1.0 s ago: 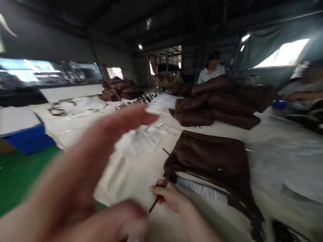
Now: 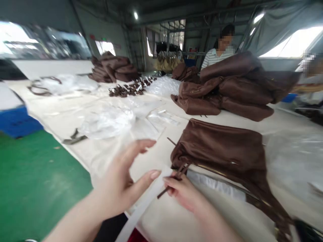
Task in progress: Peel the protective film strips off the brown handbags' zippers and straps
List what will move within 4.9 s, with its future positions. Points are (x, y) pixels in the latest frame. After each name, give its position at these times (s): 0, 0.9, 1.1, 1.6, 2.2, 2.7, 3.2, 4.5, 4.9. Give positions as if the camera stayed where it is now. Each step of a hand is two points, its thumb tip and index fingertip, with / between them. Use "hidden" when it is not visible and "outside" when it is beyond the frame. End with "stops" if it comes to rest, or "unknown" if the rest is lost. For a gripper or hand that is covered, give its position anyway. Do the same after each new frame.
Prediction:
translucent protective film sleeve: (143, 205) (136, 206) (136, 204) (137, 204) (156, 187) (144, 203) (143, 200) (161, 204) (167, 200)
left hand: (156, 168)/(154, 151) (153, 184)/(151, 187) (154, 187)/(151, 189) (156, 186)/(153, 188) (157, 189)/(156, 192) (159, 180)/(154, 185) (165, 176)/(162, 180) (182, 179)/(170, 188) (187, 171)/(179, 182)
right hand: (165, 178)/(168, 181) (177, 167)/(177, 164) (174, 169)/(175, 167) (173, 169)/(174, 168) (172, 170)/(173, 169) (174, 167)/(174, 167) (176, 165)/(174, 164) (195, 167)/(189, 163) (197, 164)/(192, 163)

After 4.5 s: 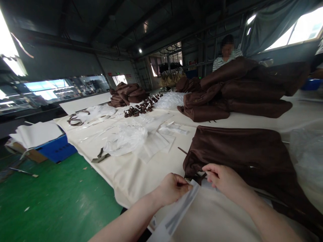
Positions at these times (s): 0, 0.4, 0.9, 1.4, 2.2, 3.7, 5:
brown leather handbag: (236, 153) (238, 153) (239, 153) (238, 153) (238, 152) (236, 151) (220, 151)
translucent protective film sleeve: (178, 213) (185, 212) (191, 211) (200, 176) (202, 174) (197, 171) (196, 168)
left hand: (195, 187)/(186, 197) (200, 180)/(194, 191) (202, 177)/(201, 187) (197, 172)/(201, 181) (203, 171)/(204, 177) (192, 177)/(197, 173) (194, 170)/(196, 175)
right hand: (209, 175)/(202, 172) (210, 172)/(206, 171) (209, 169)/(212, 182) (207, 167)/(208, 177) (207, 166)/(205, 172) (199, 168)/(202, 178) unknown

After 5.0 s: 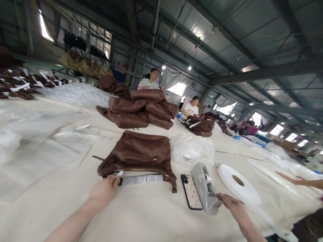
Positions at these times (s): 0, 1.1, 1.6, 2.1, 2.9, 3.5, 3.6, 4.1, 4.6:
brown leather handbag: (141, 153) (145, 153) (145, 153) (147, 152) (150, 152) (150, 154) stops
translucent protective film sleeve: (119, 175) (120, 175) (118, 173) (112, 181) (121, 178) (98, 235) outside (120, 186) outside
left hand: (117, 177)/(118, 182) (118, 178)/(119, 182) (118, 178)/(119, 183) (118, 179)/(121, 184) (119, 177)/(118, 185) (124, 188)/(124, 194) (120, 184)/(122, 194) (114, 203)/(121, 189) (118, 188)/(120, 194)

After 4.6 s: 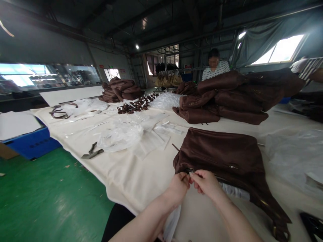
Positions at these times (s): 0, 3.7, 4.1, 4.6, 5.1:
brown leather handbag: (221, 155) (176, 156) (184, 154) (184, 156) (180, 166)
translucent protective film sleeve: hidden (161, 200) (142, 168) (148, 174) outside
right hand: (191, 173)/(192, 182) (166, 201)/(163, 203) (190, 164)/(192, 171) (180, 180)/(182, 188) (172, 190)/(173, 185)

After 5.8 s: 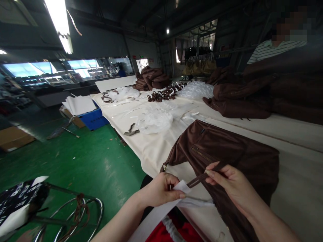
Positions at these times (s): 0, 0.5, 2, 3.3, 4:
brown leather handbag: (230, 158) (233, 158) (231, 157) (226, 156) (223, 154)
translucent protective film sleeve: (157, 215) (162, 204) (190, 191) (188, 195) (219, 175)
left hand: (187, 197)/(179, 199) (196, 187)/(185, 190) (221, 168)/(218, 173) (217, 171)/(217, 176) (220, 186)/(220, 183)
right hand: (208, 172)/(207, 170) (202, 169)/(200, 175) (233, 176)/(225, 171) (220, 172)/(220, 180) (220, 174)/(222, 182)

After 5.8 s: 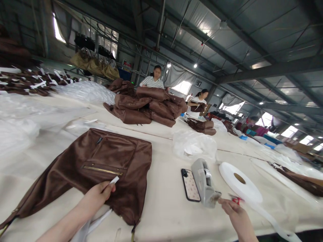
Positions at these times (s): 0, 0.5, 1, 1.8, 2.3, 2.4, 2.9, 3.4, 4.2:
brown leather handbag: (107, 165) (116, 168) (113, 162) (118, 162) (117, 163) stops
translucent protective film sleeve: (114, 181) outside outside outside outside outside outside outside outside
left hand: (114, 187)/(112, 193) (110, 190)/(112, 196) (110, 189)/(112, 197) (111, 191)/(114, 197) (114, 186)/(114, 194) (116, 190)/(115, 196) (113, 187)/(116, 196) (112, 200)/(115, 197) (110, 197)/(108, 198)

